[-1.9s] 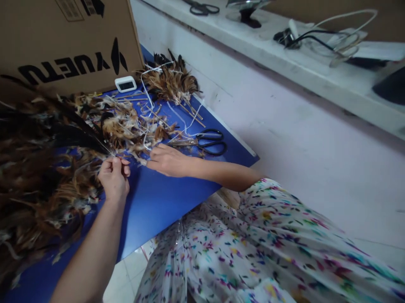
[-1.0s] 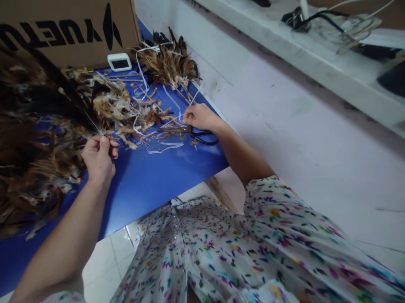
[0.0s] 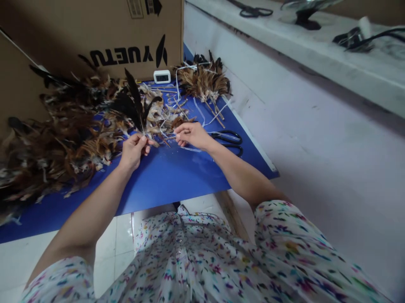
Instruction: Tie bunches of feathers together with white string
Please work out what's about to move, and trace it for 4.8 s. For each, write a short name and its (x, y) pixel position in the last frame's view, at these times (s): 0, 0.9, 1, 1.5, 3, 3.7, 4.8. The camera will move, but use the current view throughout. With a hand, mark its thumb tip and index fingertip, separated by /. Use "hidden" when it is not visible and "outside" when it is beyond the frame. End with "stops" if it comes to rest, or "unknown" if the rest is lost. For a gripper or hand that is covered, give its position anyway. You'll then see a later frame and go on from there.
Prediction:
bunch of black feathers: (135, 108) (175, 118) (175, 117) (174, 119) (182, 123) (177, 124) (167, 127)
short piece of white string: (178, 138) (173, 141) (173, 140) (172, 143) (170, 142) (171, 144) (171, 145)
left hand: (149, 134)/(144, 141) (176, 141)/(171, 147) (176, 141)/(170, 145) (175, 142)/(167, 141) (170, 146)/(170, 146) (171, 143)/(169, 146) (172, 143)/(168, 145)
right hand: (175, 137)/(176, 135) (173, 140)/(176, 143) (173, 140)/(176, 144) (173, 145)/(174, 148) (169, 139)/(172, 141) (169, 143)/(175, 142) (171, 143)/(173, 145)

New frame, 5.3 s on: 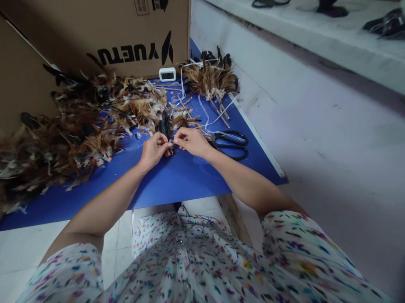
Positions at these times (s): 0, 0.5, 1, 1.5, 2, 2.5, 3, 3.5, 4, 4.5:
right hand: (175, 141)/(175, 142) (171, 144)/(170, 147) (175, 145)/(168, 143) (171, 142)/(169, 146) (172, 145)/(171, 147) (172, 144)/(167, 143) stops

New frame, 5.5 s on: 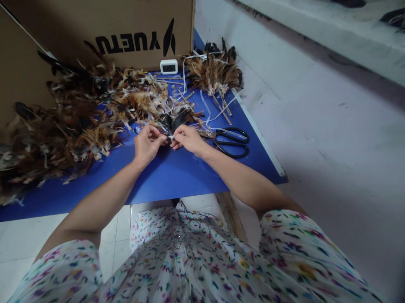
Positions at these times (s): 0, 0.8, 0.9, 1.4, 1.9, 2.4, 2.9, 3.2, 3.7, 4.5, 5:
bunch of black feathers: (174, 122) (180, 118) (179, 117) (171, 114) (169, 114) (173, 116) (172, 115) (173, 115) (172, 115) (161, 107) (162, 108)
left hand: (167, 137)/(158, 134) (170, 138)/(169, 137) (170, 134)/(170, 138) (173, 138)/(170, 143) (174, 139)/(170, 144) (176, 142)/(171, 145) (175, 141)/(170, 143) (175, 141)/(170, 144) (175, 140)/(170, 143) (168, 136)/(165, 138) (169, 137)/(166, 140)
right hand: (173, 137)/(174, 137) (178, 135)/(178, 135) (178, 135)/(177, 135) (174, 138)/(173, 138) (172, 137)/(174, 139) (176, 139)/(177, 140) (175, 140)/(177, 140) (176, 138)/(178, 140) (174, 138)/(176, 139) (169, 142)/(170, 137) (163, 151)/(167, 147)

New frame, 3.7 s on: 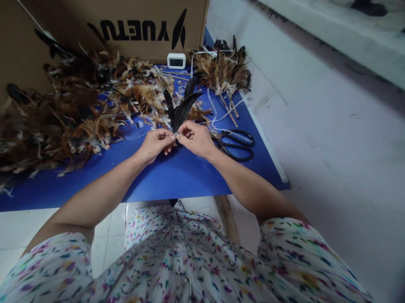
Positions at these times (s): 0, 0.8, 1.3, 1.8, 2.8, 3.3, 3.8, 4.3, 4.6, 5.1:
bunch of black feathers: (179, 111) (168, 101) (170, 103) (171, 103) (171, 104) (173, 104) (171, 103) (177, 104) (179, 105) (178, 111)
left hand: (180, 138)/(174, 141) (173, 133)/(169, 135) (175, 134)/(171, 137) (175, 135)/(172, 138) (176, 135)/(172, 138) (175, 135)/(173, 140) (174, 132)/(169, 134) (176, 134)/(171, 136) (176, 135)/(169, 131) (174, 137)/(170, 135)
right hand: (179, 136)/(180, 136) (173, 139)/(175, 134) (167, 149)/(171, 144) (169, 151)/(169, 143) (167, 151)/(167, 147) (164, 148)/(168, 150) (174, 136)/(177, 139) stops

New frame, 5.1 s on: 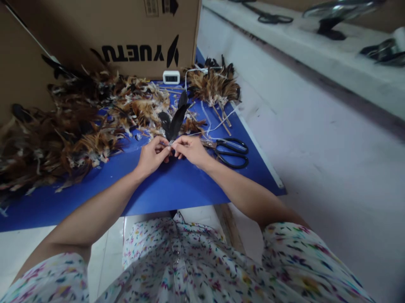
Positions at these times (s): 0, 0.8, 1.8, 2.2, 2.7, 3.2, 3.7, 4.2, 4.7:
bunch of black feathers: (175, 124) (175, 125) (174, 130) (175, 133) (162, 138) (166, 137) (166, 138) stops
short piece of white string: (171, 144) (171, 146) (172, 150) (173, 153) (175, 152) (173, 149) (173, 150) (172, 153) (172, 154)
left hand: (171, 148)/(168, 146) (168, 149)/(170, 149) (172, 153)/(173, 155) (174, 154)/(174, 155) (176, 155)/(174, 156) (175, 150)/(169, 150) (177, 152)/(168, 150) (178, 155)/(172, 154) (177, 154)/(173, 155)
right hand: (171, 145)/(173, 148) (170, 147)/(174, 149) (171, 150)/(176, 151) (173, 151)/(177, 151) (175, 151)/(177, 151) (173, 148)/(177, 149) (172, 149)/(177, 150) (171, 152)/(175, 153) (170, 154)/(175, 155)

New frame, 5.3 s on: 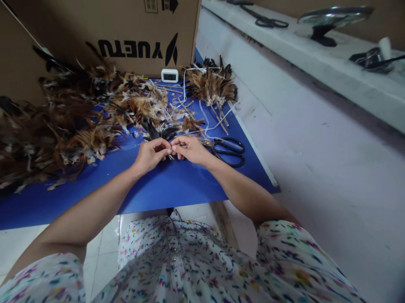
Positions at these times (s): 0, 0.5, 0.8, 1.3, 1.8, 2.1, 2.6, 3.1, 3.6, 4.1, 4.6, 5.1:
left hand: (175, 151)/(170, 151) (176, 151)/(169, 151) (176, 151)/(169, 150) (175, 151)/(168, 149) (177, 154)/(169, 152) (177, 154)/(169, 152) (177, 155)/(170, 151) (176, 153)/(168, 150) (176, 151)/(167, 147) (175, 149)/(168, 141) (174, 148)/(167, 141) (174, 148)/(167, 145)

